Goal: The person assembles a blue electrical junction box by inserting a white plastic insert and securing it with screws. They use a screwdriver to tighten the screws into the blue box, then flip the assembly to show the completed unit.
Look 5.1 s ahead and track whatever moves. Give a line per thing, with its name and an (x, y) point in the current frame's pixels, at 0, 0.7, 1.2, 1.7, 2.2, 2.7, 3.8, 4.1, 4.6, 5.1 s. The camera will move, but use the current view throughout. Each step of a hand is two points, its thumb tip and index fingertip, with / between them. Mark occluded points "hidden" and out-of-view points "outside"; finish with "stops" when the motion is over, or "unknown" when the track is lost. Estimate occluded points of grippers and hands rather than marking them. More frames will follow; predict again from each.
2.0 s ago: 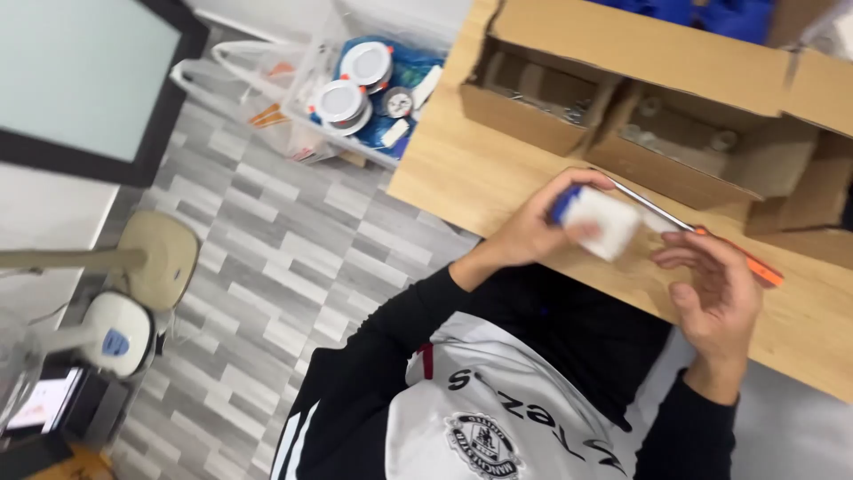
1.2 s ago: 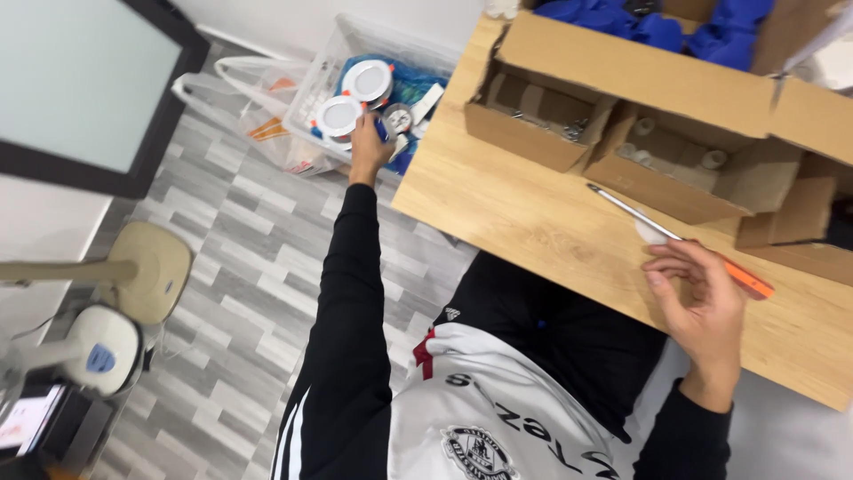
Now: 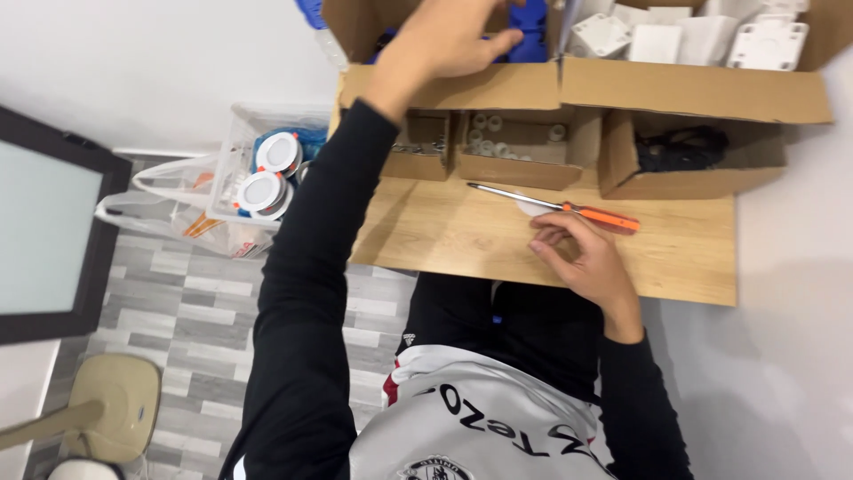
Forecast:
blue lidded socket with black core: hidden (517, 20) (517, 248) (532, 248) (532, 243) (526, 238) (526, 227) (529, 234) stops
black rubber gasket: hidden hidden hidden hidden hidden (698, 154) (528, 227) stops
left hand: (519, 36)/(512, 12) (511, 33)/(495, 15) (519, 282)/(505, 267) (539, 280)/(536, 244) (539, 276)/(534, 242) (538, 272)/(529, 222) (512, 232)/(520, 230) (513, 234)/(524, 233) stops
right hand: (532, 246)/(533, 223) (555, 234)/(555, 218) (674, 148)/(664, 154) (638, 140)/(662, 136) (701, 155)/(670, 148) (707, 150)/(706, 151) (547, 244)/(550, 234) (542, 244)/(541, 240) stops

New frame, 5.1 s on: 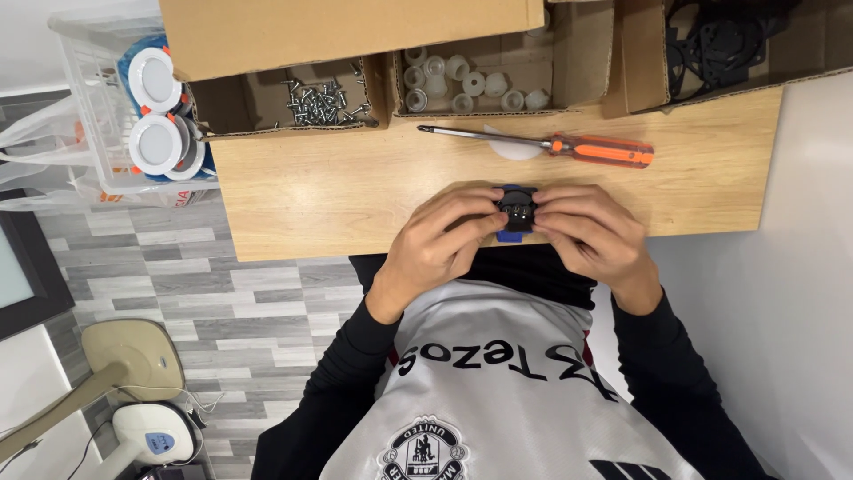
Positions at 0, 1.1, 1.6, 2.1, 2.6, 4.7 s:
blue lidded socket with black core: (514, 213) (516, 212) (513, 214) (512, 212) (507, 219) (465, 205)
black rubber gasket: (514, 209) (516, 212) (513, 214) (512, 212) (507, 217) (469, 204)
left hand: (498, 214)/(514, 219) (508, 246)/(504, 220) (516, 239)/(509, 176) (520, 238)/(510, 178) (515, 238)/(506, 188) (486, 234)/(455, 180)
right hand: (531, 213)/(533, 216) (534, 224)/(531, 226) (531, 227)/(529, 230) (533, 223)/(531, 230) (540, 200)/(531, 187) unknown

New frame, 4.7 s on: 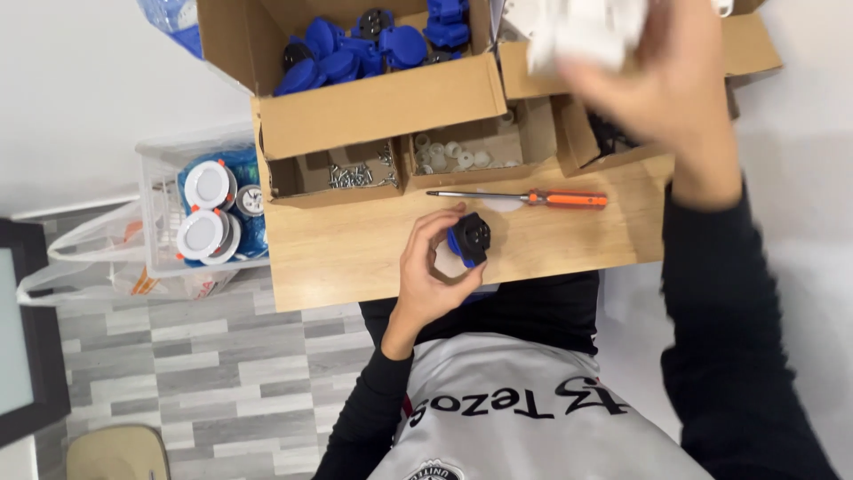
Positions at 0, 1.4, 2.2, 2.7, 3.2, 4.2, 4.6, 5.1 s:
blue lidded socket with black core: (468, 239) (456, 243) (493, 253) (492, 254) (497, 259) (486, 259) (475, 258) (461, 242)
white plastic socket housing: hidden (499, 253) (504, 242) (491, 249) (489, 236) (480, 235) (467, 232) (461, 225)
left hand: (486, 262)/(459, 218) (465, 269)/(453, 220) (516, 267)/(493, 228) (510, 280)/(496, 225) (511, 277)/(489, 199) (499, 268)/(479, 216) (486, 264)/(470, 217) (460, 248)/(462, 212)

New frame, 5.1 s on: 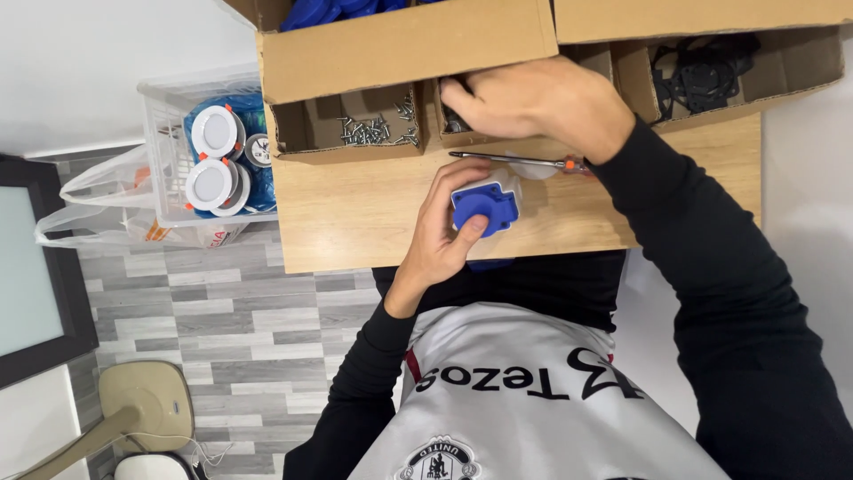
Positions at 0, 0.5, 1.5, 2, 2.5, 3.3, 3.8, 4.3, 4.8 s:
blue lidded socket with black core: (484, 209) (482, 209) (486, 211) (497, 220) (502, 235) (505, 242) (506, 238) (519, 234) (520, 231)
white plastic socket housing: (485, 191) (493, 196) (498, 197) (504, 202) (510, 206) (515, 217) (514, 215) (502, 230) (500, 229)
small white plastic cap nut: hidden hidden (549, 200) (536, 207) (535, 215) (540, 225) (538, 220) hidden hidden
orange-handled screwdriver: (564, 164) (564, 164) (564, 164) (564, 164) (564, 164) (564, 164) (564, 164) (562, 169) (615, 178)
left hand: (482, 217)/(486, 176) (514, 228)/(488, 171) (520, 230)/(491, 173) (523, 239)/(502, 181) (527, 235)/(513, 193) (532, 254)/(515, 202) (532, 250)/(513, 201) (531, 257)/(516, 203) (526, 256)/(512, 199)
right hand: (449, 83)/(484, 113) (448, 75)/(466, 93) (542, 215)/(547, 189) (533, 215)/(535, 200) (532, 224)/(535, 207) (540, 241)/(538, 214) (543, 221)/(542, 235) (593, 178)/(599, 163) (705, 201)/(681, 162)

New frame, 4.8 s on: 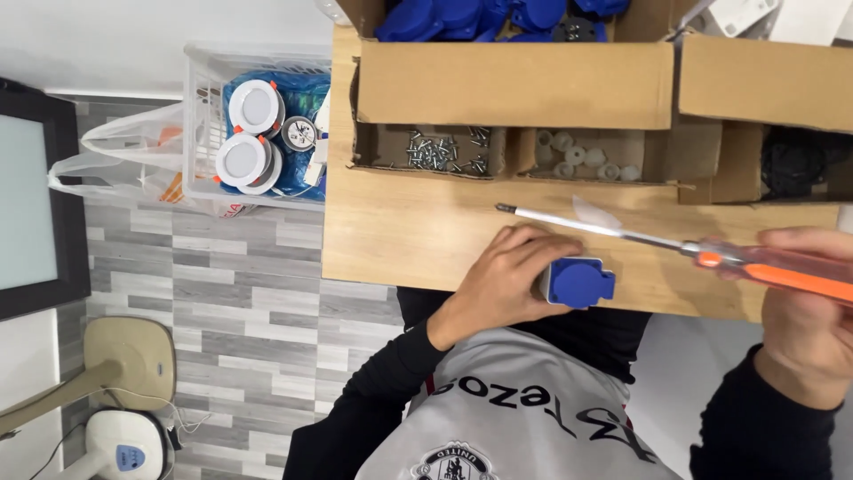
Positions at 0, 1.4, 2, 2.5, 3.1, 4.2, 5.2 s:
orange-handled screwdriver: (696, 252) (647, 235) (712, 314) (743, 320) (742, 295) (791, 325) (724, 324)
small metal screw: hidden (482, 165) (508, 243) (515, 253) (526, 247) (608, 329) (637, 305)
left hand: (580, 308)/(578, 249) (571, 300)/(554, 234) (516, 243)/(513, 225) (515, 254)/(526, 248) (527, 260)/(531, 247) (554, 310)/(598, 278) (593, 318)/(602, 262)
right hand: (798, 300)/(766, 248) (726, 266)/(786, 256) (815, 351)/outside outside outside outside (764, 337)/(753, 291)

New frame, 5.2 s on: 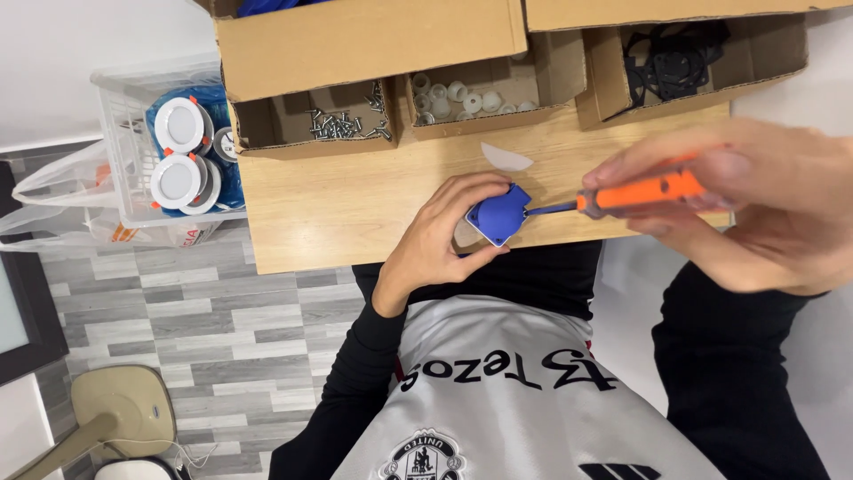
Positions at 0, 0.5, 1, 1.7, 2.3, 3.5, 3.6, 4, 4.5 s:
blue lidded socket with black core: (500, 215) (504, 179) (507, 185) (506, 181) stops
white plastic socket housing: (476, 229) (498, 199) (505, 201) (500, 198) stops
orange-handled screwdriver: (586, 204) (576, 137) (576, 104) (589, 100) (585, 106) (591, 115) (604, 117) (585, 106) (609, 128)
small metal screw: (525, 213) (534, 159) (542, 124) (542, 122) hidden hidden hidden hidden hidden
left hand: (513, 247)/(507, 189) (521, 218)/(517, 144) (535, 219)/(541, 148) (525, 225)/(536, 151) (525, 221)/(534, 151) (529, 217)/(542, 145) (528, 217)/(540, 145) (526, 218)/(534, 147) (529, 216)/(542, 144)
right hand: (643, 216)/(616, 170) (558, 160)/(602, 20) (607, 127)/outside (662, 66)/outside (552, 142)/(604, 55) (568, 171)/(574, 27) (635, 104)/(599, 12) (547, 106)/(578, 19) (664, 136)/(616, 51)

